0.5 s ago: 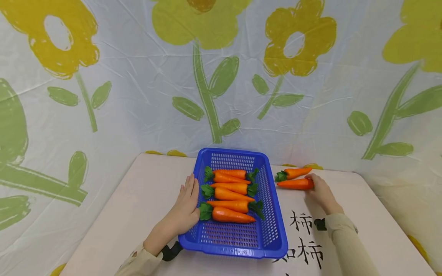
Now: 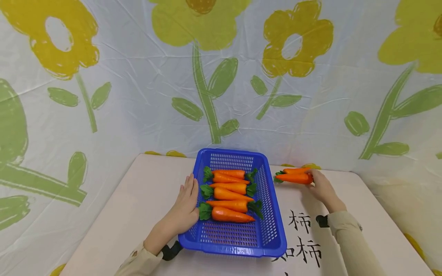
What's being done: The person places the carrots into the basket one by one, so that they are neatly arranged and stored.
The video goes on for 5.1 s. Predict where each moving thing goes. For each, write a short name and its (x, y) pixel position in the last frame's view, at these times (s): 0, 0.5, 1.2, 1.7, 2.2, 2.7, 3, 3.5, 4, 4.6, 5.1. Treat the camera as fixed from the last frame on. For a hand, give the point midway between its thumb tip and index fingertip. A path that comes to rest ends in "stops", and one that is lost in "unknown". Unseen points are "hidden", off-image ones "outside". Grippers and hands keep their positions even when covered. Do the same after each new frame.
red-orange toy carrot: hidden hidden (282, 162) (255, 174) (236, 200) (231, 215) (230, 218) (229, 223) (229, 227) stops

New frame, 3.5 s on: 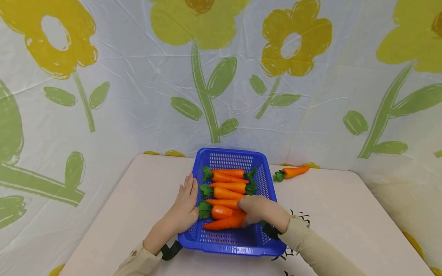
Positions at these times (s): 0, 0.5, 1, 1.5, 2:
right hand: (244, 223) (244, 229) (246, 227) (251, 214) (265, 183)

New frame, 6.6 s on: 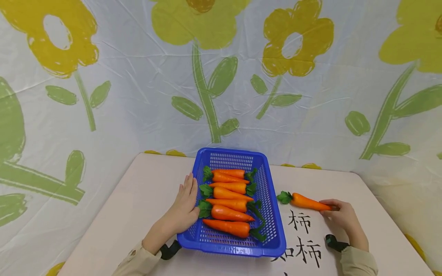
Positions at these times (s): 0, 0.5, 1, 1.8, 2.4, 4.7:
orange toy carrot: (306, 202) (308, 198) (310, 190) (289, 173) (258, 186) (225, 236)
right hand: (235, 182) (235, 184) (323, 195) (309, 184) (280, 195) (251, 243)

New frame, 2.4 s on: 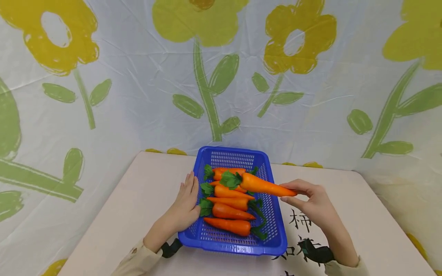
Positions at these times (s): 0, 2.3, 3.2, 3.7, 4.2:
orange toy carrot: (260, 185) (226, 234) (225, 235) (229, 236) (230, 235)
right hand: (282, 194) (252, 241) (250, 242) (252, 237) (262, 202)

